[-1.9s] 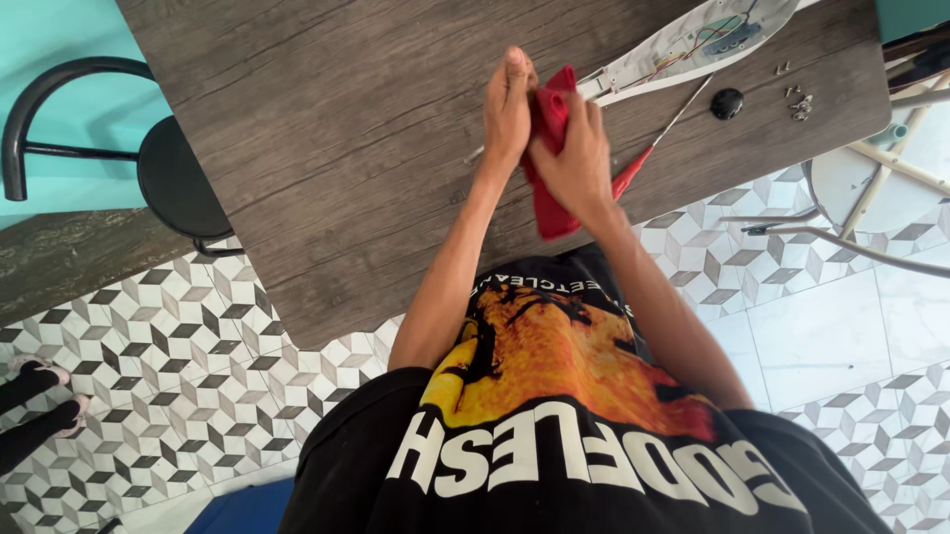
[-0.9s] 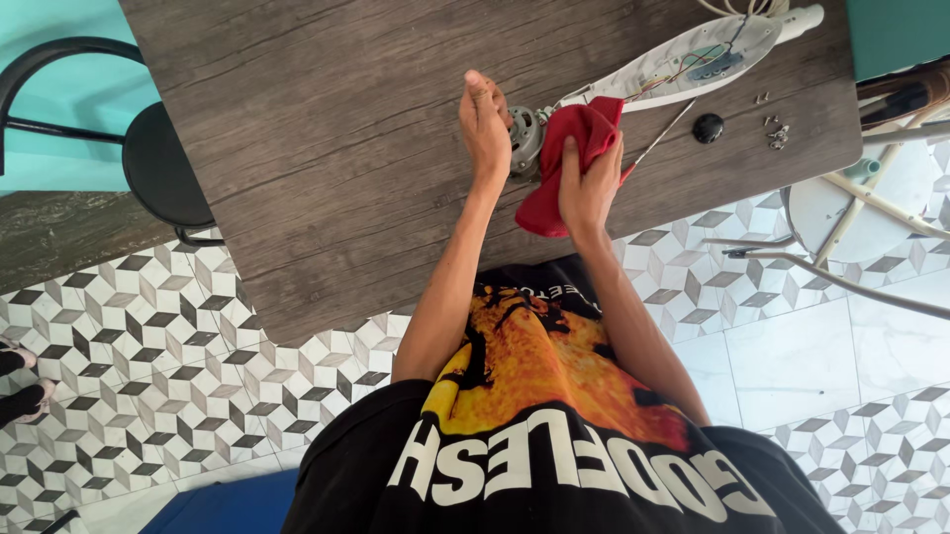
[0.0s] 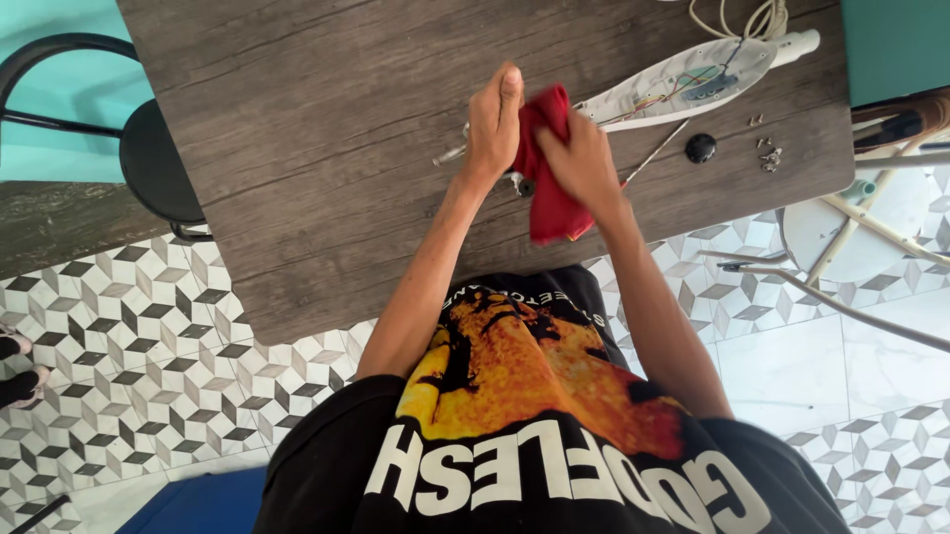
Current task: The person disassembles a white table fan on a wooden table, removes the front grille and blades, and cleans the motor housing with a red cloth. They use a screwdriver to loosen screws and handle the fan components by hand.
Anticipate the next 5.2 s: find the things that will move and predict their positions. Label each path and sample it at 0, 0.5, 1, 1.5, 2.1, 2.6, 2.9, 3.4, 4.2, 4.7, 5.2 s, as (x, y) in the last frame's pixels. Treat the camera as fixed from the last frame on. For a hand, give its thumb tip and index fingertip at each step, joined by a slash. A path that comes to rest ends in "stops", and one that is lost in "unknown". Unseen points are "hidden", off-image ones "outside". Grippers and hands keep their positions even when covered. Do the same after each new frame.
red cloth: (552, 163) (553, 188) (526, 224) (547, 209) (540, 215) (558, 209) (571, 224) (575, 198) (603, 183) (605, 220) (593, 203)
gray metal fan motor: (515, 148) (505, 137) (517, 138) (510, 144) (511, 145) (506, 140) (509, 148) (480, 173) (493, 173) (495, 170) (480, 169)
left hand: (511, 74)/(514, 106) (483, 79)/(500, 110) (429, 80)/(466, 103) (411, 103)/(445, 117) (413, 142)/(443, 142) (407, 106)/(443, 123) (457, 87)/(479, 108) (464, 128)/(474, 147) (500, 160)/(498, 155) (501, 165)/(496, 155) (479, 170)/(473, 145)
right hand: (543, 129)/(553, 124) (549, 153)/(555, 147) (532, 193)/(535, 177) (548, 182)/(556, 176) (555, 185)/(541, 182) (550, 182)/(556, 186) (570, 190)/(566, 189) (591, 172)/(597, 168) (621, 180)/(653, 166) (612, 191)/(627, 202) (617, 177)/(620, 180)

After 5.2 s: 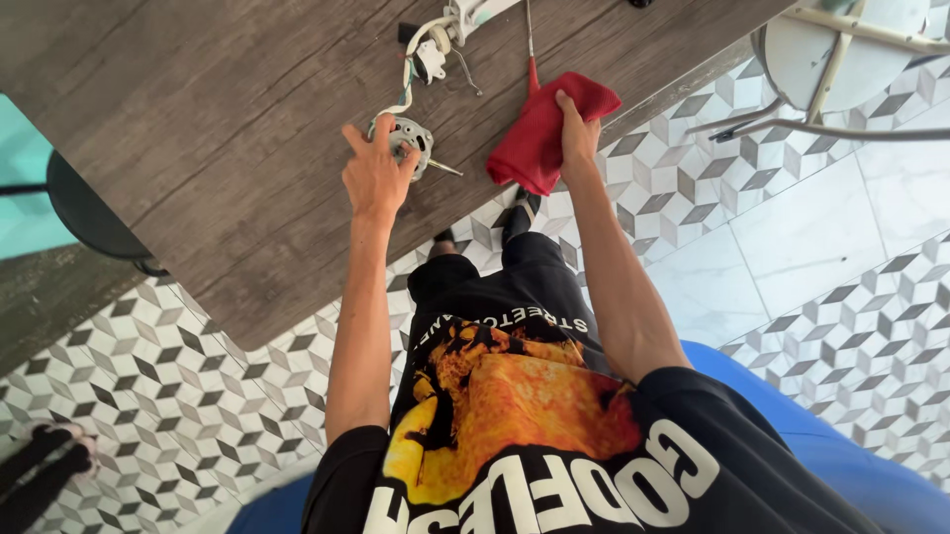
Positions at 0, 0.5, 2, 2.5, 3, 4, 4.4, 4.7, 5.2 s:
red cloth: (546, 132) (458, 164) (260, 347) (366, 226) hidden hidden hidden hidden hidden
gray metal fan motor: (407, 147) (386, 149) (402, 157) (392, 161) (398, 153) (378, 166) (377, 155) (377, 163) (375, 165)
white plastic gearbox with black capacitor: (427, 53) (427, 53) (427, 53) (427, 53) (427, 53) (427, 53) (427, 53) (427, 53) (424, 96)
left hand: (406, 149)/(388, 124) (368, 142)/(364, 105) (410, 151)/(399, 118) (403, 157)/(388, 128) (402, 146)/(381, 118) (390, 155)/(368, 137) (401, 167)/(372, 133) (401, 177)/(371, 139) (401, 181)/(371, 145)
right hand: (561, 95)/(568, 94) (582, 123)/(581, 122) (423, 239)/(436, 226) (561, 109)/(551, 94) outside (407, 128)/(412, 127) (429, 110)/(431, 113) (433, 115)/(441, 115) (413, 117)/(422, 106)

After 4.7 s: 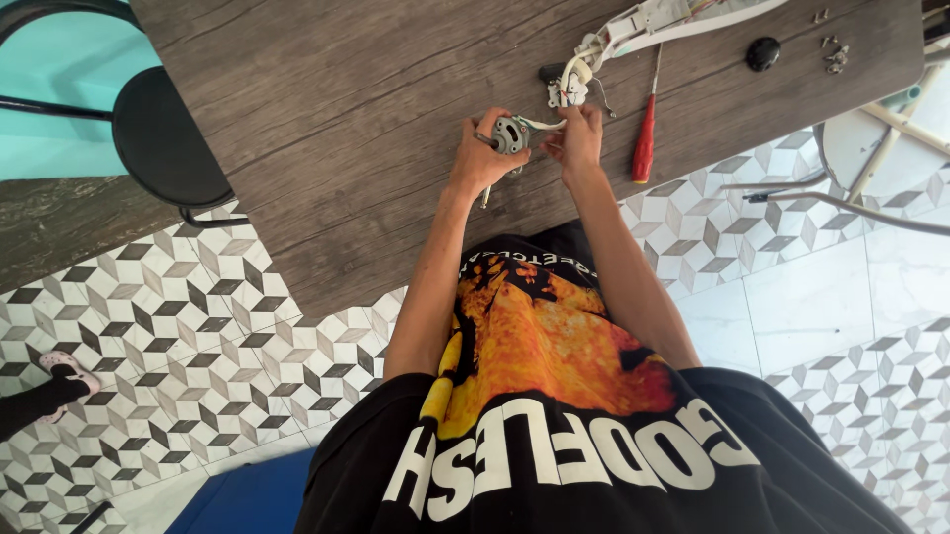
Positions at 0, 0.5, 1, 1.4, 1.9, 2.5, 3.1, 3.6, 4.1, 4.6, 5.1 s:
gray metal fan motor: (508, 138) (506, 139) (507, 139) (508, 138) (510, 133) (504, 115) (507, 113) (504, 113) (495, 84) (492, 85) (501, 104)
white plastic gearbox with black capacitor: (567, 86) (564, 87) (560, 89) (565, 84) (571, 105) (567, 112) (607, 5) (529, 70) (532, 73) (599, 134) outside
left hand: (527, 156)/(508, 116) (526, 160)/(507, 120) (527, 160)/(508, 120) (529, 158)/(507, 119) (532, 154)/(508, 115) (526, 130)/(496, 100) (532, 125)/(500, 96) (527, 121)/(495, 93) (523, 97)/(487, 72) (520, 105)/(491, 66) (525, 129)/(502, 86)
right hand: (563, 109)/(568, 111) (551, 105)/(560, 97) (555, 100)/(556, 101) (572, 98)/(572, 92) (572, 105)/(588, 95) (577, 127)/(585, 88) (606, 7)/outside (539, 62)/(541, 29) (539, 109)/(543, 55) (603, 107)/(600, 94) outside

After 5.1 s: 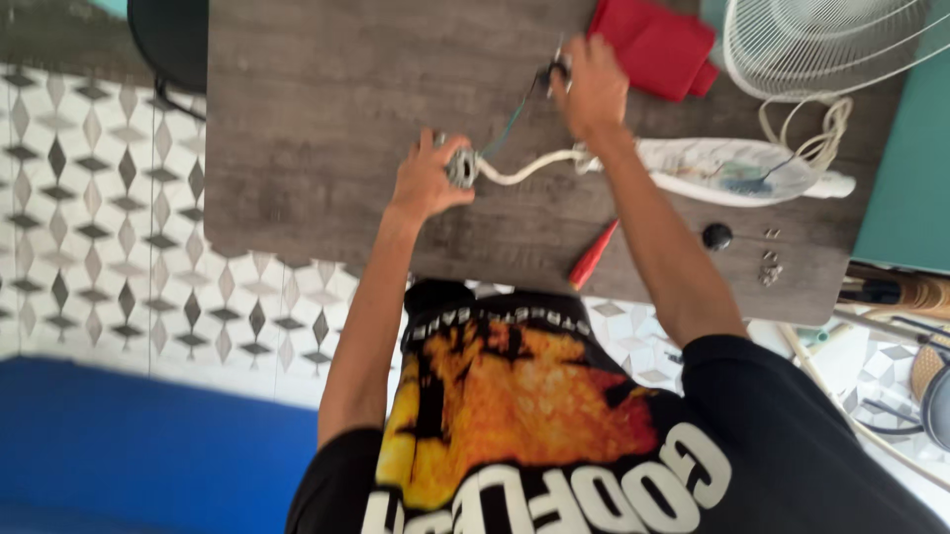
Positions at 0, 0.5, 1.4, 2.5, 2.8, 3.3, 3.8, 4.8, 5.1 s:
gray metal fan motor: (460, 165) (459, 161) (460, 165) (474, 162) (473, 152) (465, 153) (472, 166) (476, 174) (521, 187)
white plastic gearbox with black capacitor: (558, 74) (547, 113) (547, 113) (547, 113) (547, 113) (547, 113) (547, 113) (525, 83) (598, 91)
left hand: (468, 197)/(469, 151) (459, 194)/(462, 137) (471, 189)/(462, 139) (478, 197)/(478, 136) (486, 186)/(465, 126) (483, 184)/(455, 127) (480, 200)/(471, 138) (481, 210)/(478, 150) (524, 225)/(525, 163)
right hand: (555, 73)/(569, 51) (559, 148)/(574, 115) (567, 223)/(594, 217) (567, 212)/(590, 212) (591, 179)/(619, 158) (501, 185)/(512, 157) (519, 176)/(515, 155) (527, 113)/(555, 71) (586, 114)/(625, 78)

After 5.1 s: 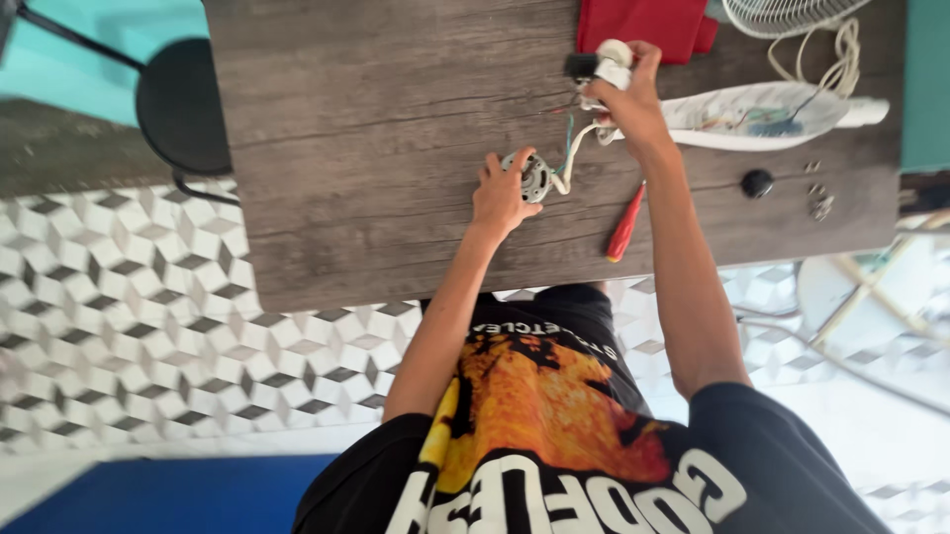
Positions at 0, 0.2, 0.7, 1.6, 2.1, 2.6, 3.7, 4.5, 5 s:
gray metal fan motor: (530, 177) (555, 179) (525, 154) (530, 149) (533, 151) (535, 160) (554, 208) (555, 210) (553, 188)
white plastic gearbox with black capacitor: (607, 70) (649, 114) (616, 84) (574, 101) (581, 99) (588, 111) (638, 100) stops
left hand: (538, 213)/(531, 152) (558, 213)/(556, 153) (529, 189)/(528, 130) (534, 181)/(532, 124) (538, 179)/(533, 122) (527, 189)/(540, 125) (576, 228)/(563, 184) (576, 229)/(562, 188) (562, 211)/(557, 163)
right hand: (589, 94)/(623, 52) (648, 114)/(649, 95) (598, 95)/(623, 66) (558, 133)/(588, 75) (569, 111)/(602, 82) (610, 103)/(613, 89) (659, 84)/(646, 74) (641, 89)/(638, 65) (608, 115)/(632, 68)

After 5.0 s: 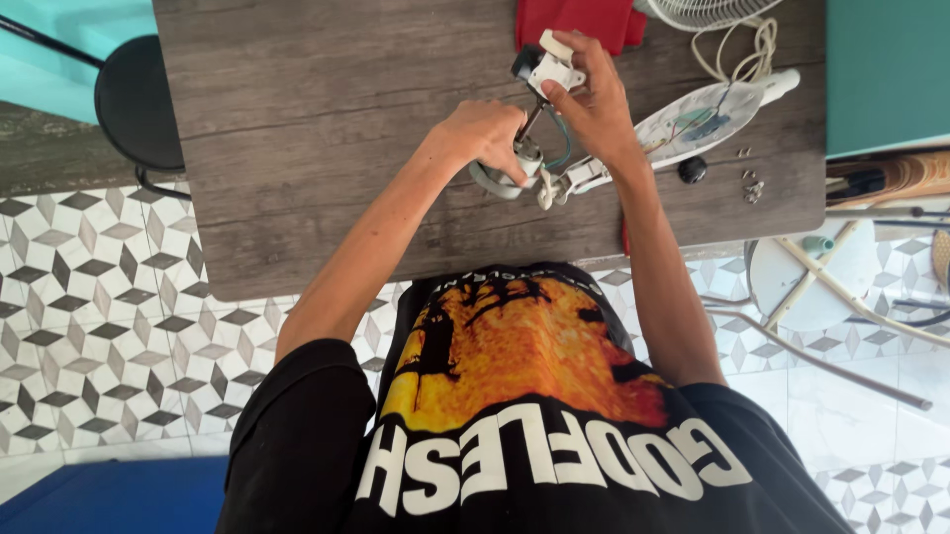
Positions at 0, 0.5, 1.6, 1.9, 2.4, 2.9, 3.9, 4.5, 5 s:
gray metal fan motor: (508, 166) (515, 159) (512, 170) (510, 172) (495, 149) (494, 140) (498, 149) (508, 133) (506, 132)
white plastic gearbox with black capacitor: (551, 67) (534, 109) (539, 123) (514, 87) (507, 60) (594, 42) (580, 127) (574, 121) (572, 116)
left hand: (517, 188)/(511, 142) (514, 185)/(509, 120) (504, 203)/(508, 132) (509, 207)/(511, 155) (498, 181)/(498, 124) (509, 168)/(486, 117) (490, 128)/(506, 152) (505, 113)/(510, 133) (509, 111)/(508, 130)
right hand: (543, 85)/(558, 36) (516, 137)/(550, 69) (526, 147)/(542, 93) (505, 112)/(520, 61) (512, 50)/(523, 58) (596, 27)/(641, 5) (575, 133)/(603, 119) (588, 120)/(593, 116) (577, 115)/(589, 105)

